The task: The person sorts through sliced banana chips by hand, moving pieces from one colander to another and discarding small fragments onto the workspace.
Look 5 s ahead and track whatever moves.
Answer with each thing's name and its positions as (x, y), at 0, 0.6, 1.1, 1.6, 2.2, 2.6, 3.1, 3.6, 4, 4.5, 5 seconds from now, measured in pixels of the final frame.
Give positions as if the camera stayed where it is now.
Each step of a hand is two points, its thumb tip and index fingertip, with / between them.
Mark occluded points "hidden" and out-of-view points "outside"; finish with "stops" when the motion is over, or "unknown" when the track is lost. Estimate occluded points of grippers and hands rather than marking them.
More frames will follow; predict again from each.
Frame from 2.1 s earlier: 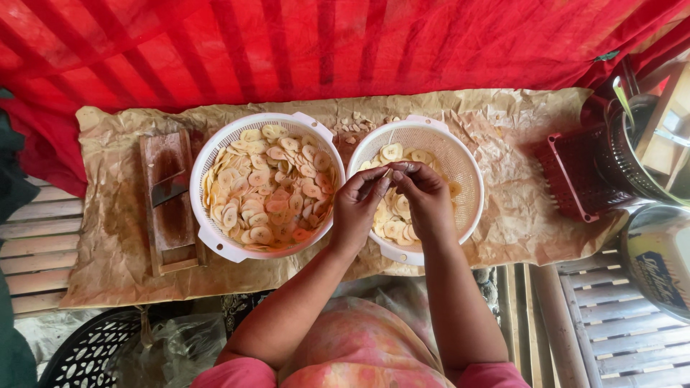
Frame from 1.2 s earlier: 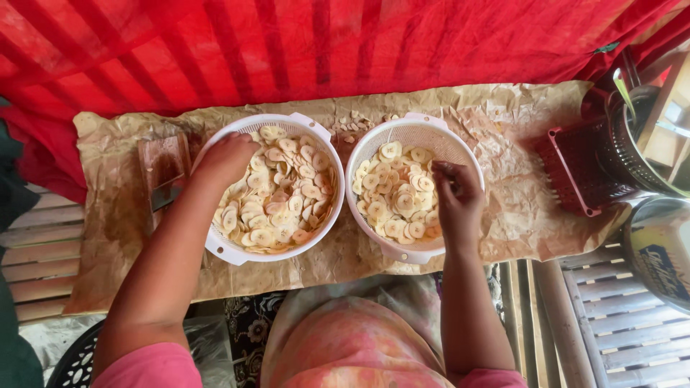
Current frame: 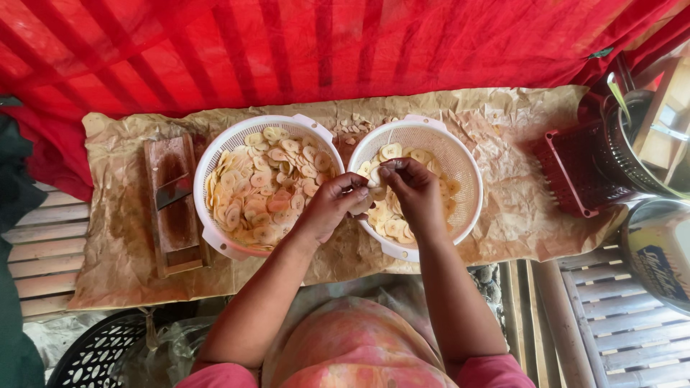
stack of banana slices: (364, 190) (369, 181) (376, 192) (367, 179) (365, 171) (362, 172) (367, 179) (365, 180) (367, 184) (364, 187) (350, 189)
left hand: (368, 190)/(373, 187) (370, 168)/(375, 169) (383, 185)/(387, 181) (356, 176)/(367, 161) (366, 185)/(368, 157) (353, 182)/(358, 155) (360, 185)/(363, 161) (358, 186)/(363, 166) (362, 188)/(368, 166) (350, 173)/(362, 174) (353, 194)/(355, 178)
right hand: (385, 171)/(385, 167) (386, 180)/(390, 167) (399, 175)/(405, 157) (382, 194)/(381, 176) (384, 184)/(381, 177) (372, 200)/(365, 180) (403, 171)/(405, 160) (400, 173)/(397, 163) (377, 190)/(381, 181) (376, 185)/(382, 167) (361, 200)/(360, 181)

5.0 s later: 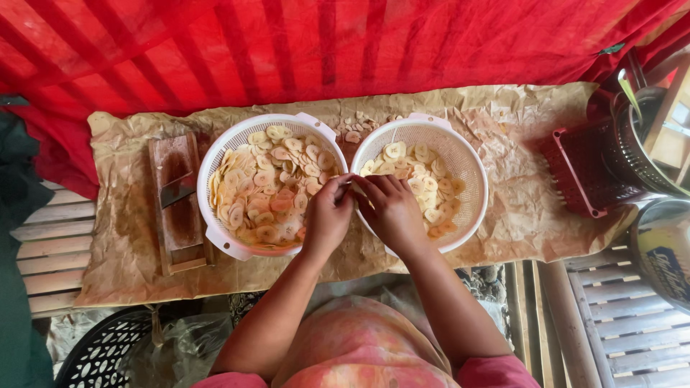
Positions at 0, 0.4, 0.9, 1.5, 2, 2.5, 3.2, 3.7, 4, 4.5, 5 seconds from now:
stack of banana slices: (348, 189) (357, 199) (360, 195) (360, 200) (361, 200) (364, 202) (365, 199) (360, 194) (373, 191) (391, 189) hidden
left hand: (351, 193)/(352, 177) (353, 194)/(354, 181) (352, 190)/(355, 176) (357, 194)/(362, 177) (358, 195)/(361, 178) (362, 196)/(364, 180) (365, 195)/(360, 172) (354, 185)/(348, 166) (365, 200)/(363, 162) (390, 196)/(378, 155) (339, 182)/(353, 172)
right hand: (359, 199)/(358, 181) (395, 166)/(395, 158) (372, 196)/(372, 177) (370, 203)/(365, 188) (372, 204)/(369, 193) (373, 209)/(375, 191) (377, 205)/(376, 189) (399, 202)/(400, 196) (386, 196)/(390, 182) (400, 192)/(404, 184) (433, 179)/(436, 165)

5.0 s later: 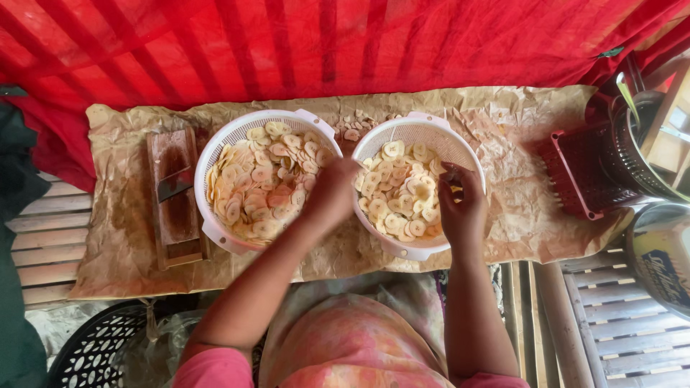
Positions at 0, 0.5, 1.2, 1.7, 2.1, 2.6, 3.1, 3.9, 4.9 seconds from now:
handful of banana slices: hidden (247, 147) (264, 145) (295, 170) (318, 176) (333, 181) (335, 182) (340, 187) (350, 192)
left hand: (346, 181)/(360, 170) (248, 152)/(248, 144) (253, 137)/(259, 123) (275, 151)/(306, 142) (294, 154)/(329, 149) (310, 156)/(350, 152) (319, 161)/(358, 150) (319, 161)/(363, 155) (362, 187)/(373, 174)
right hand: (441, 180)/(445, 166) (425, 182)/(425, 171) (344, 168)/(340, 159) (312, 193)/(312, 173) (340, 185)/(341, 167) (380, 169)/(379, 162) (351, 196)/(353, 176) (387, 174)/(385, 174) (401, 170)/(402, 163)

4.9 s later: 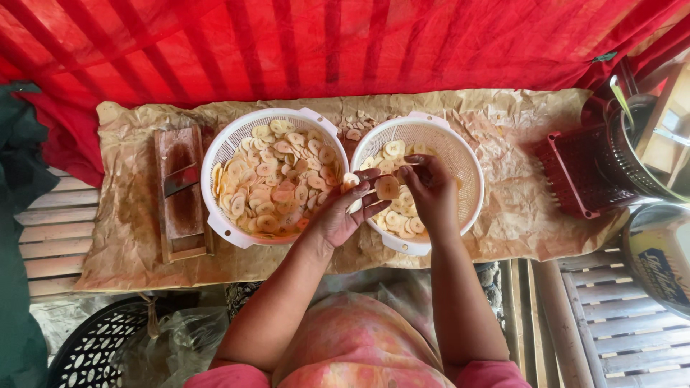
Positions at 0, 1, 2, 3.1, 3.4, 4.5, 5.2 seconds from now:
handful of banana slices: (353, 191) (359, 191) (370, 196) (371, 190) (373, 185) (375, 182) (366, 187)
left hand: (365, 185)/(376, 173) (372, 191)/(379, 174) (366, 182)/(382, 176) (365, 188)/(383, 178) (371, 189)/(379, 178) (390, 192)/(388, 172) (381, 193)/(380, 174)
right hand: (403, 169)/(405, 162) (393, 183)/(392, 166) (381, 197)/(383, 184) (423, 176)/(424, 165) (384, 203)/(382, 184) (423, 182)/(421, 171) (391, 204)/(388, 189)

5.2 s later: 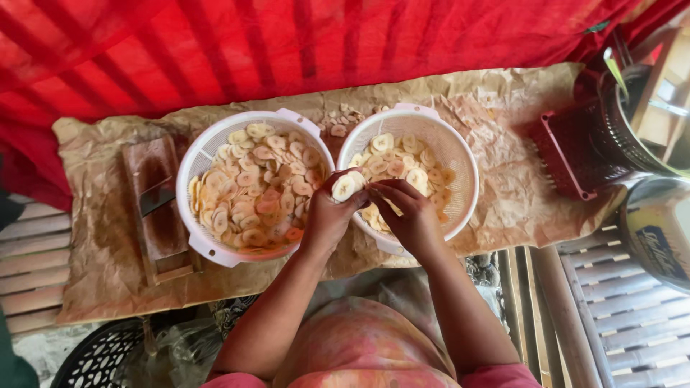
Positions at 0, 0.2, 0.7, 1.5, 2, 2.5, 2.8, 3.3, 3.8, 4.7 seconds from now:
handful of banana slices: (348, 186) (342, 188) (349, 186) (364, 197) (362, 197) (360, 197) (353, 205) (349, 195) (347, 195) (353, 190)
left hand: (365, 191)/(362, 172) (360, 193)/(356, 173) (367, 201)/(366, 177) (370, 214)/(369, 168) (374, 207)/(368, 170) (362, 204)/(371, 181) (371, 214)/(378, 195) (344, 189)/(356, 178) (355, 202)/(361, 184) (345, 183)/(354, 177)
right hand: (375, 202)/(370, 187) (393, 187)/(388, 177) (391, 203)/(378, 190) (370, 205)/(371, 184) (370, 204)/(372, 189) (409, 168)/(413, 164) (365, 204)/(363, 192) (369, 201)/(368, 187) (370, 199)/(366, 193) (370, 207)/(377, 194)

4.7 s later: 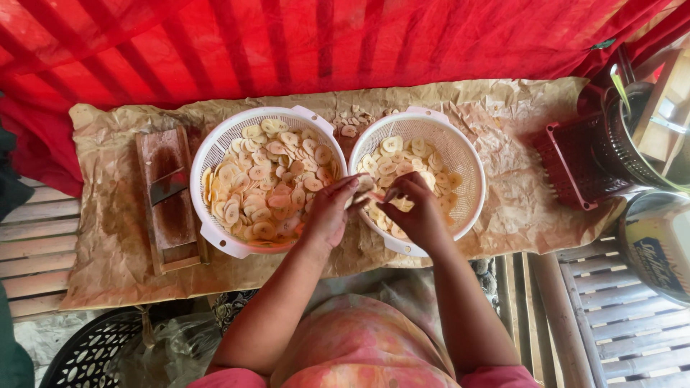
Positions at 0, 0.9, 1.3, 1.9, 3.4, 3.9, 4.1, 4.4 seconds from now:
handful of banana slices: (362, 189) (375, 189) (378, 192) (365, 193) (395, 183) hidden hidden hidden
left hand: (354, 182)/(364, 177) (371, 182)/(376, 154) (374, 209)/(370, 155) (352, 177)/(367, 159) (384, 184)/(396, 179) (405, 193)/(398, 195) (392, 207)/(402, 201) (359, 156)/(365, 138)
right hand: (379, 207)/(387, 194) (380, 184)/(379, 180) (388, 187)/(386, 185) (367, 205)/(365, 189) (412, 187)/(413, 179) (420, 180)/(421, 174) (410, 187)/(409, 182) (415, 181)/(416, 173)

